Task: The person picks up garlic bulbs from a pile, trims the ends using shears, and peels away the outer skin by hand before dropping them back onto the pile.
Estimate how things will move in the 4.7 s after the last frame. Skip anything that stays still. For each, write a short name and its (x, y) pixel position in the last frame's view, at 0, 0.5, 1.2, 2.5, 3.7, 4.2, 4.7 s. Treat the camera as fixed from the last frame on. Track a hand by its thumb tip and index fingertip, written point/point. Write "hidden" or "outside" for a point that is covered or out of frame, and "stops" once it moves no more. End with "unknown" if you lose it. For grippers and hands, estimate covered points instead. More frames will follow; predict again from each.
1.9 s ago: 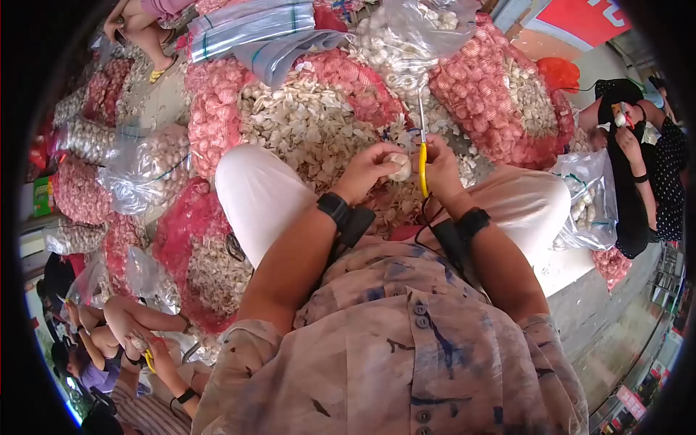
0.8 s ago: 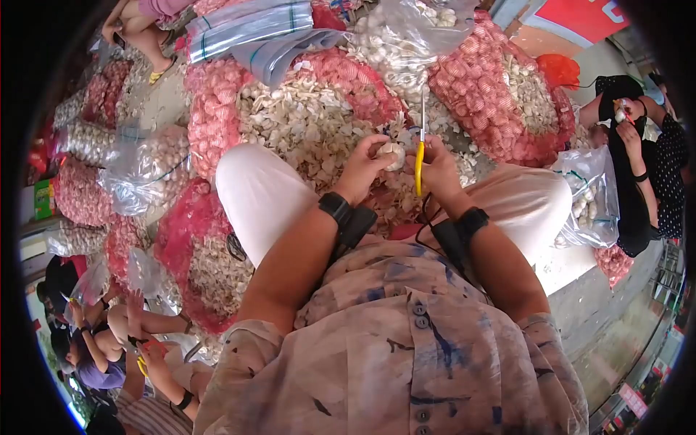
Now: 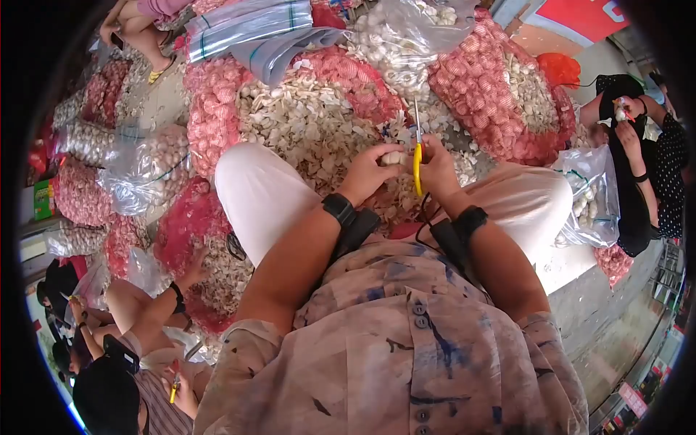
yellow-handled shears: (419, 147) (432, 141) (416, 146) (414, 146) (404, 108) (387, 69) (402, 46)
white garlic bulb: (394, 161) (395, 151) (392, 159) (384, 159) (365, 119) (359, 88) (376, 59)
left hand: (400, 170)/(403, 150) (395, 153)/(396, 140) (396, 160)/(393, 149) (396, 158)/(394, 156) (364, 129)/(361, 104) (352, 99)/(350, 80) (363, 72)/(368, 52)
right hand: (408, 158)/(413, 145) (413, 153)/(421, 140) (406, 158)/(412, 142) (402, 157)/(412, 144) (381, 127)/(393, 104) (360, 91)/(375, 63) (373, 68)/(391, 42)

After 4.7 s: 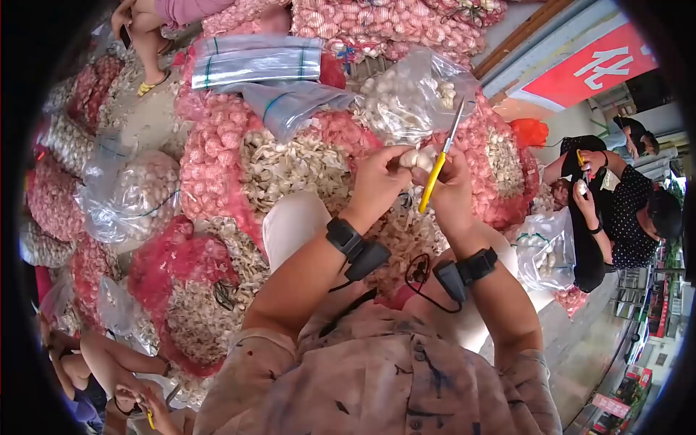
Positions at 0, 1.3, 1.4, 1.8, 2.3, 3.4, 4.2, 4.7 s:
yellow-handled shears: (443, 156) (475, 134) (474, 140) (462, 160) (464, 161) (456, 155) stops
white garlic bulb: (418, 161) (446, 133) (445, 140) (439, 162) (443, 160) stops
left hand: (405, 170)/(409, 150) (411, 154)/(407, 151) (426, 149)/(422, 142) (430, 168)/(420, 165) (433, 166)/(428, 163) (426, 156)/(424, 153) (429, 157)/(427, 152) (431, 151)/(426, 153)
right hand: (416, 171)/(433, 149) (456, 138)/(460, 123) (453, 146)/(460, 130) (437, 171)/(453, 154) (442, 170)/(456, 157) (440, 162)/(451, 150) (446, 163)/(460, 153) (442, 164)/(454, 151)

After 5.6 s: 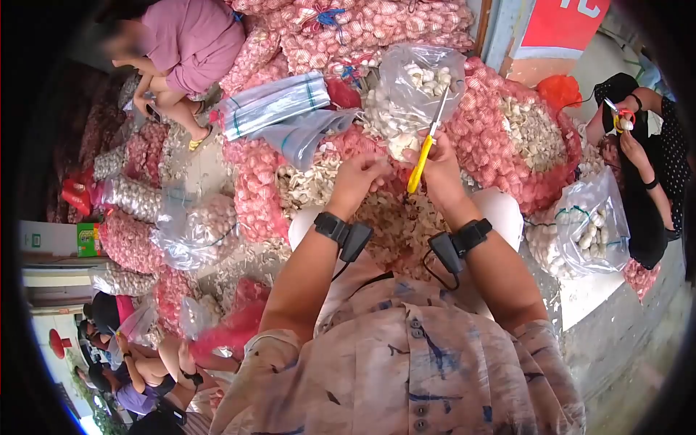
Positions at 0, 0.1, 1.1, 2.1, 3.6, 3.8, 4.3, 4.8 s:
yellow-handled shears: (428, 139) (424, 141) (421, 143) (416, 142) (420, 142) (407, 148) (414, 149) (420, 147)
white garlic bulb: (403, 147) (400, 148) (398, 148) (391, 152) (394, 152) (392, 157) (379, 160) (393, 169)
left hand: (383, 163)/(386, 164) (384, 151)/(390, 154) (383, 153)/(382, 157) (375, 134)/(387, 142) (372, 155)/(379, 154) (379, 154)/(392, 151) (390, 170)/(385, 140) (399, 181)/(399, 152)
right hand: (406, 151)/(418, 135) (401, 155)/(415, 137) (400, 155)/(413, 141) (404, 157)/(403, 140) (398, 160)/(407, 142) (388, 169)/(400, 145) (395, 165)/(403, 141) (408, 162)/(411, 142)

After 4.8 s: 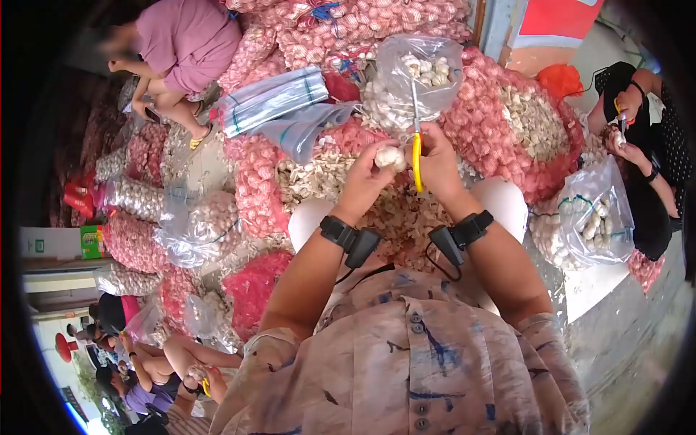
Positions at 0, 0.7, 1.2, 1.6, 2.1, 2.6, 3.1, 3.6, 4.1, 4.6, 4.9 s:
yellow-handled shears: (416, 136) (403, 143) (401, 144) (403, 146) (407, 145) (391, 163) (388, 173) (391, 174) (388, 172) (390, 166) (387, 172)
white garlic bulb: (389, 159) (377, 161) (379, 165) (385, 167) (385, 166) (363, 156) (356, 148) stops
left hand: (396, 170)/(395, 141) (388, 171)/(378, 148) (394, 179)/(381, 152) (398, 180)/(383, 151) (392, 183)/(391, 154) (368, 164)/(367, 141) (364, 158)/(357, 131) (365, 156)/(364, 135) (371, 160)/(359, 132) (364, 152)/(360, 132) (354, 154)/(355, 136)
right hand: (404, 151)/(407, 131) (389, 157)/(397, 139) (387, 164)/(392, 146) (391, 167)/(393, 146) (392, 164)/(394, 146) (392, 176)/(391, 147) (393, 183)/(388, 160) (396, 183)/(392, 165) (392, 181)/(392, 154) stops

